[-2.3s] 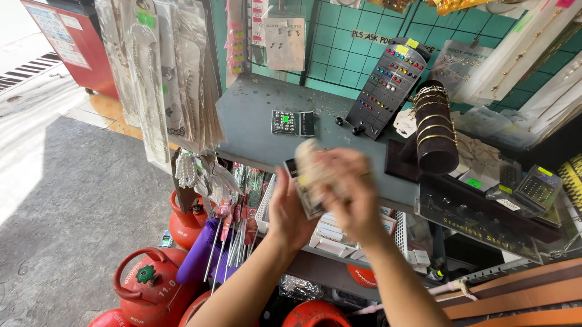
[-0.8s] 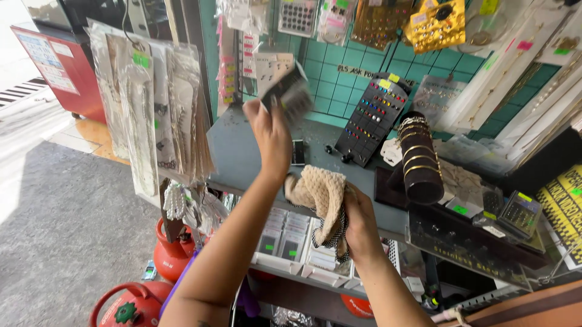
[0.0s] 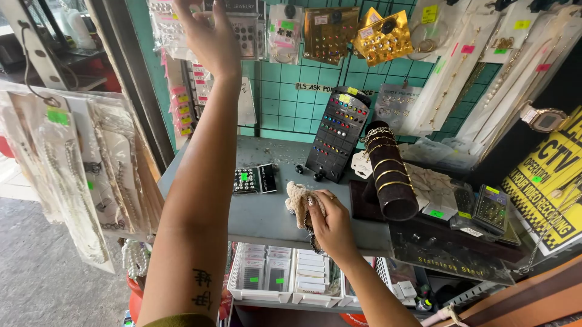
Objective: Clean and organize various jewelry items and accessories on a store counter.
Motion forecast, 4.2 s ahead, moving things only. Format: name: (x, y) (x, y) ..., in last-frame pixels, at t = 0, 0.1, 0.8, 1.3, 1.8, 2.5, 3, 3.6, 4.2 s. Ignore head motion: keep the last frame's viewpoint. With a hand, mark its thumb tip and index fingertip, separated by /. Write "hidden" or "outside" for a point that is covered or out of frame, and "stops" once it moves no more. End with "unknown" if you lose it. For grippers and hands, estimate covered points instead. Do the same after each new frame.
beige knitted cleaning cloth: (301, 204) (301, 204) (300, 203) (301, 203) (304, 207) (306, 206) (304, 206) (279, 183) (341, 175)
magnetic jewelry pack with dark studs: (240, 33) (242, 34) (254, 30) (248, 58) stops
black magnetic jewelry pack with green sticker: (254, 179) (254, 179) (254, 179) (254, 179) (253, 184) (255, 180) (266, 178) (279, 196) (315, 242)
left hand: (219, 1)/outside (220, 2)/outside (239, 18)/(234, 7) (273, 170)/(264, 151) (263, 191)/(247, 160) (260, 179)/(233, 153) (266, 170)/(247, 156) (250, 197)/(281, 176) (280, 214)/(291, 181)
right hand: (311, 201)/(310, 195) (310, 201)/(310, 195) (310, 199)/(308, 195) (312, 200)/(311, 196) (317, 199)/(315, 194) (318, 198)/(317, 193) (316, 197)/(315, 193) (278, 202)/(274, 177) (353, 177)/(333, 163)

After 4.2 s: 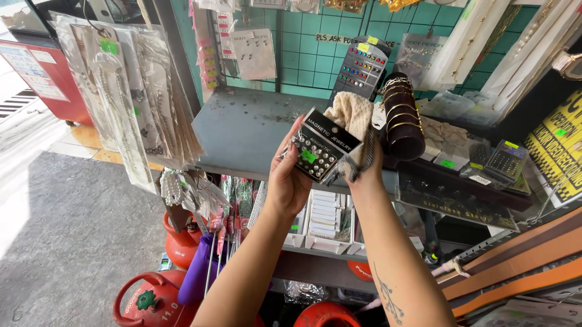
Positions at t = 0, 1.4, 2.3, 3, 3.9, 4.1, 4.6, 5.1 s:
beige knitted cleaning cloth: (353, 118) (335, 127) (317, 144) (321, 169) (310, 163) stops
black magnetic jewelry pack with green sticker: (323, 147) (270, 87) outside outside stops
small black hook cap: (314, 120) (314, 120) (314, 120) hidden (311, 121) (305, 89) hidden hidden
left hand: (294, 144)/(305, 118) (266, 98)/(250, 95) outside (324, 119)/(316, 105) (312, 126)/(313, 117) (306, 91)/(305, 90) outside outside
right hand: (364, 119)/(346, 107) (342, 123)/(345, 110) (317, 141)/(323, 134) (326, 170)/(328, 156) (312, 162)/(316, 154) (313, 166)/(317, 155) stops

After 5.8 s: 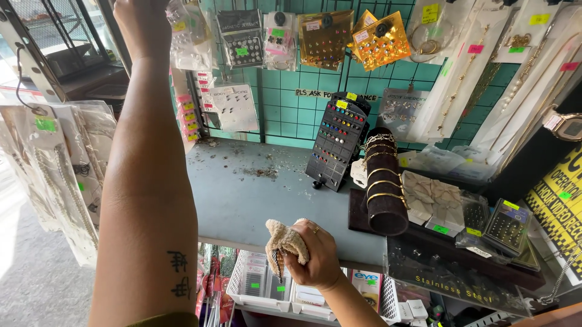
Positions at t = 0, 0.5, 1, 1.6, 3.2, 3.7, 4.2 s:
beige knitted cleaning cloth: (285, 243) (285, 242) (283, 245) (284, 246) (263, 182) (262, 190) (272, 229)
left hand: outside outside outside/(127, 5) (139, 21)/outside (179, 17)/(180, 9) unknown
right hand: (287, 248)/(290, 232) (287, 248)/(291, 232) (284, 250)/(289, 234) (285, 249)/(290, 235) (261, 188)/(269, 176) (261, 195)/(268, 179) (273, 235)/(282, 220)

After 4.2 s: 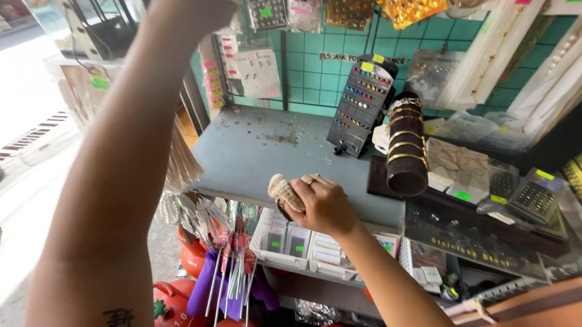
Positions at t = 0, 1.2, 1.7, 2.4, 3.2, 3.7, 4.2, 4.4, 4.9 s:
small black hook cap: (337, 151) (337, 149) outside outside outside hidden hidden hidden hidden
left hand: (245, 15)/(260, 15) (335, 157)/(335, 151) outside outside outside (285, 143)/(297, 138) (249, 183)/(256, 176) (229, 207)/(231, 203) (240, 206)/(238, 202)

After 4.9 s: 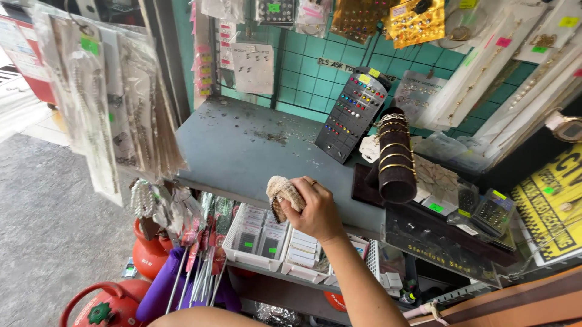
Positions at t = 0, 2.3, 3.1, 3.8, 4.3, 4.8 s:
pink and white earring packets: (312, 16) (312, 16) (312, 16) (312, 16) outside outside

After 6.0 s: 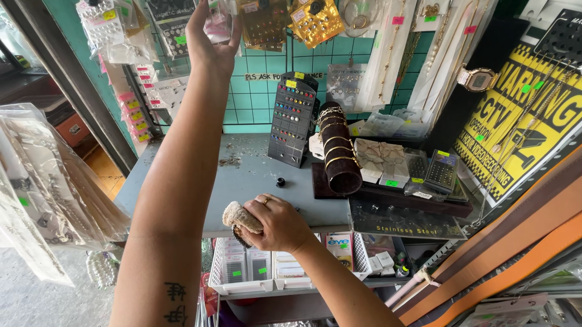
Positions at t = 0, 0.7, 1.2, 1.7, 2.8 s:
beige knitted cleaning cloth: (240, 219) (241, 219) (243, 218) (245, 217) (292, 187)
pink and white earring packets: (217, 20) (210, 17) (209, 16) hidden (249, 168)
left hand: (202, 4)/(205, 1) outside outside unknown
right hand: (243, 227)/(246, 210) (243, 226)/(247, 210) (245, 225)/(249, 208) (246, 224)/(250, 209) (306, 177)/(302, 168)

